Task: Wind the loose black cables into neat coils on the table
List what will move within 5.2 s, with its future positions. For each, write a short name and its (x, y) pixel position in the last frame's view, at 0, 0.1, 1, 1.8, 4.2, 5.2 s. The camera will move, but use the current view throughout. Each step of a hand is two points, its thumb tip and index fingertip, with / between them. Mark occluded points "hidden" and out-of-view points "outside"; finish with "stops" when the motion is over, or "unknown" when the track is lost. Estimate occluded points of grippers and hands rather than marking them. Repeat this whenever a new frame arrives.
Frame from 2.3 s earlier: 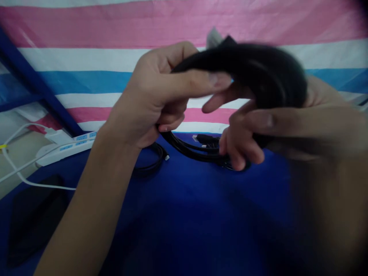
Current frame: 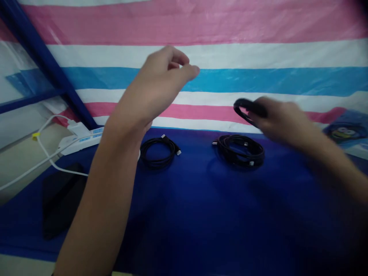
black HDMI cable: (252, 112) (251, 115) (246, 142) (246, 142) hidden hidden
black HDMI cable: (158, 152) (158, 152) (163, 156) (204, 185) (227, 25) hidden
left hand: (202, 68)/(197, 65) (213, 58)/(210, 58) (185, 174)/(180, 166) (195, 161)/(192, 160) unknown

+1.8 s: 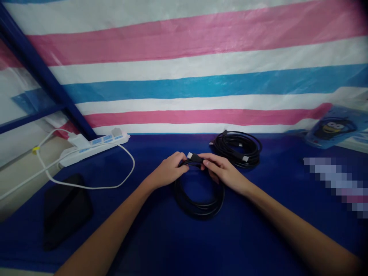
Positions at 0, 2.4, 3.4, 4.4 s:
black HDMI cable: (199, 187) (189, 52) (232, 40) (245, 112)
right hand: (203, 161)/(196, 156) (190, 66)/(189, 61) (241, 61)/(232, 61) unknown

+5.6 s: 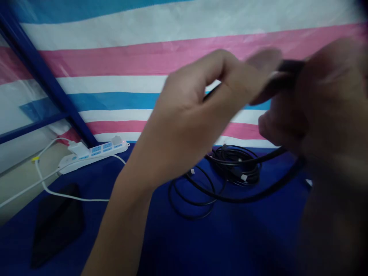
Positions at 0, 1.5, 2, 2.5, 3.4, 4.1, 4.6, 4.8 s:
black HDMI cable: (241, 150) (222, 126) (227, 144) (251, 116) (227, 123) (218, 126) (221, 130) (224, 114)

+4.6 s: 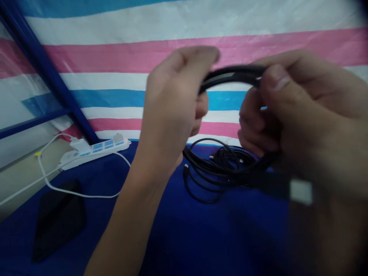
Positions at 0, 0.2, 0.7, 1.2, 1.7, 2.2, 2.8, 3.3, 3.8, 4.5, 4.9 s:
black HDMI cable: (230, 130) (232, 115) (215, 108) (223, 130) (229, 133) (229, 127) (244, 140) (233, 151) (231, 147) (228, 148) (233, 146)
left hand: (214, 57)/(216, 72) (185, 64)/(189, 61) (173, 85)/(173, 85) (196, 71)/(193, 106) (220, 74)/(207, 115) (207, 74)/(196, 111) (273, 92)/(231, 130) (268, 106)/(228, 130) (254, 95)/(223, 122) (256, 87)/(224, 123) (247, 75)/(200, 116)
right hand: (261, 77)/(239, 86) (293, 46)/(256, 46) (242, 79)/(240, 55) (227, 107)/(222, 101) (235, 115)/(233, 117) (239, 102)/(230, 96) (252, 107)/(250, 97) (238, 114)/(226, 84) (238, 108)/(231, 108) (229, 116)/(227, 111) (283, 93)/(247, 126)

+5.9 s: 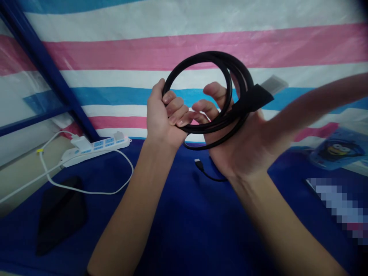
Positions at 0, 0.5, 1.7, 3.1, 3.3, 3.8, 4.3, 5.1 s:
black HDMI cable: (209, 98) (231, 93) (249, 102) (225, 97) (234, 98) (245, 97) (263, 104) (236, 105)
left hand: (164, 76)/(164, 101) (199, 43)/(189, 93) (249, 95)/(204, 121) unknown
right hand: (267, 69)/(216, 77) (230, 98)/(225, 90) (255, 82)/(252, 97) (285, 51)/(236, 79) (304, 42)/(246, 83) (281, 57)/(261, 74) (274, 81)/(260, 83) (278, 60)/(260, 95)

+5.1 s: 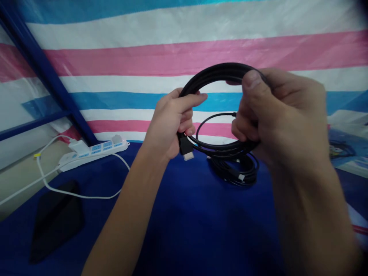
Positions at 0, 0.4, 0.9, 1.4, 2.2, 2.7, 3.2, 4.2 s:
black HDMI cable: (224, 111) (216, 133) (210, 156) (198, 161) (206, 161) (224, 108) (214, 94) (246, 147)
left hand: (209, 96)/(197, 101) (212, 112)/(199, 104) (220, 131)/(218, 120) (219, 136)/(213, 128) (238, 139)/(223, 131) (193, 78)/(184, 95) (173, 77)/(168, 103) (246, 128)/(238, 129)
right hand: (257, 72)/(246, 102) (225, 96)/(213, 89) (211, 118)/(190, 109) (213, 115)/(181, 116) (224, 117)/(193, 121) (325, 38)/(242, 59) (227, 86)/(232, 67) (251, 134)/(248, 129)

